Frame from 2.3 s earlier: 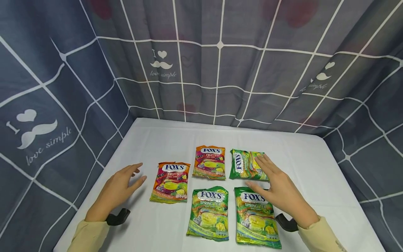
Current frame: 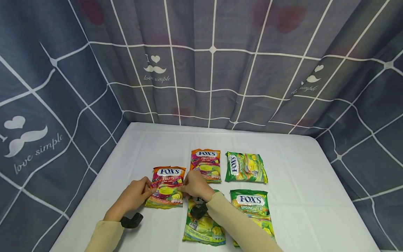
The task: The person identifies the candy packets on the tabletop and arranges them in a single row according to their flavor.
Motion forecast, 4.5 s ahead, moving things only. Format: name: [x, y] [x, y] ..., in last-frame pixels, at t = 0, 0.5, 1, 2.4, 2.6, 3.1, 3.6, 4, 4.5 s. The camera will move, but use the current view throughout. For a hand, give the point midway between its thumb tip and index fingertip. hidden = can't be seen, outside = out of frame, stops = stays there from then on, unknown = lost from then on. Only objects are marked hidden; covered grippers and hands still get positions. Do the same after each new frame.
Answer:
red Fox's fruit candy packet: [167, 187] [167, 187] [163, 180] [147, 146] [146, 144] [146, 146] stops
left hand: [151, 192] [150, 191] [147, 183] [130, 146] [129, 145] [128, 147] [128, 148] [127, 148] [135, 142]
right hand: [177, 194] [177, 193] [174, 185] [155, 150] [153, 147] [151, 150] [153, 152] [154, 151] [163, 149]

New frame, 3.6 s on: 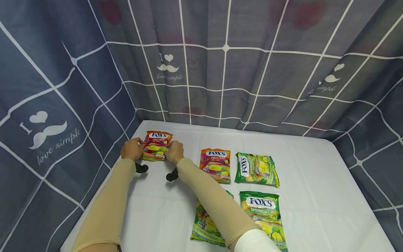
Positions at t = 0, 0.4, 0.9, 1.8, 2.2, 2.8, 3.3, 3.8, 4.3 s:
red Fox's fruit candy packet: [215, 165] [215, 165] [215, 165] [215, 165] [215, 165] [215, 167] [214, 167] [212, 164] [203, 158]
left hand: [140, 145] [138, 145] [146, 139] [193, 158] [198, 169] [201, 170] [201, 170] [199, 167] [190, 162]
right hand: [163, 150] [164, 149] [173, 147] [209, 161] [228, 169] [226, 176] [226, 174] [224, 171] [215, 164]

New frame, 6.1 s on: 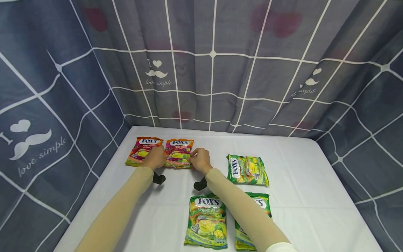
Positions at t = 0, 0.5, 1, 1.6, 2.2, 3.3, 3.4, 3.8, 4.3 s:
left hand: [163, 157] [164, 157] [167, 152] [194, 151] [219, 159] [229, 173] [229, 173] [231, 173] [229, 167]
right hand: [186, 159] [187, 160] [188, 159] [209, 153] [248, 155] [262, 170] [261, 170] stops

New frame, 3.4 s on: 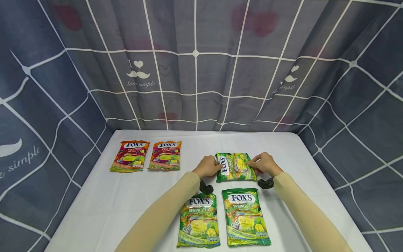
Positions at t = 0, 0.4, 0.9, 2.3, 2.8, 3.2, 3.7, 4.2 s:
green Fox's spring tea candy packet: [236, 167] [235, 167] [234, 165] [209, 154] [203, 155] stops
left hand: [218, 172] [219, 171] [218, 166] [201, 139] [198, 139] stops
right hand: [249, 166] [248, 166] [246, 166] [210, 165] [200, 166] stops

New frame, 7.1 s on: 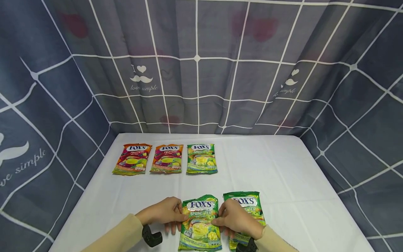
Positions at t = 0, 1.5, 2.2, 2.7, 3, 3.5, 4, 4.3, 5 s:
green Fox's spring tea candy packet: [200, 223] [210, 204] [223, 176] [229, 164] [232, 160] stops
left hand: [183, 221] [193, 201] [208, 175] [216, 164] [219, 161] stops
right hand: [213, 225] [222, 203] [234, 176] [241, 164] [243, 161] [244, 158] stops

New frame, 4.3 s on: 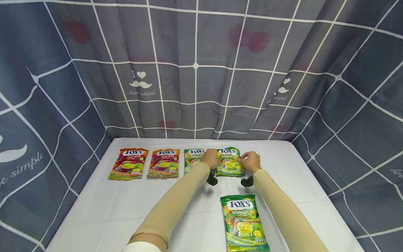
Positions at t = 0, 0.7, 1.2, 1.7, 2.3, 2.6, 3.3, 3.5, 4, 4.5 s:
left hand: [216, 163] [216, 164] [216, 162] [219, 165] [223, 200] [221, 214] [225, 223] [227, 224] [228, 224] [231, 218]
right hand: [239, 161] [239, 160] [242, 161] [249, 166] [252, 188] [257, 200] [255, 215] [255, 215] [255, 216] [257, 211]

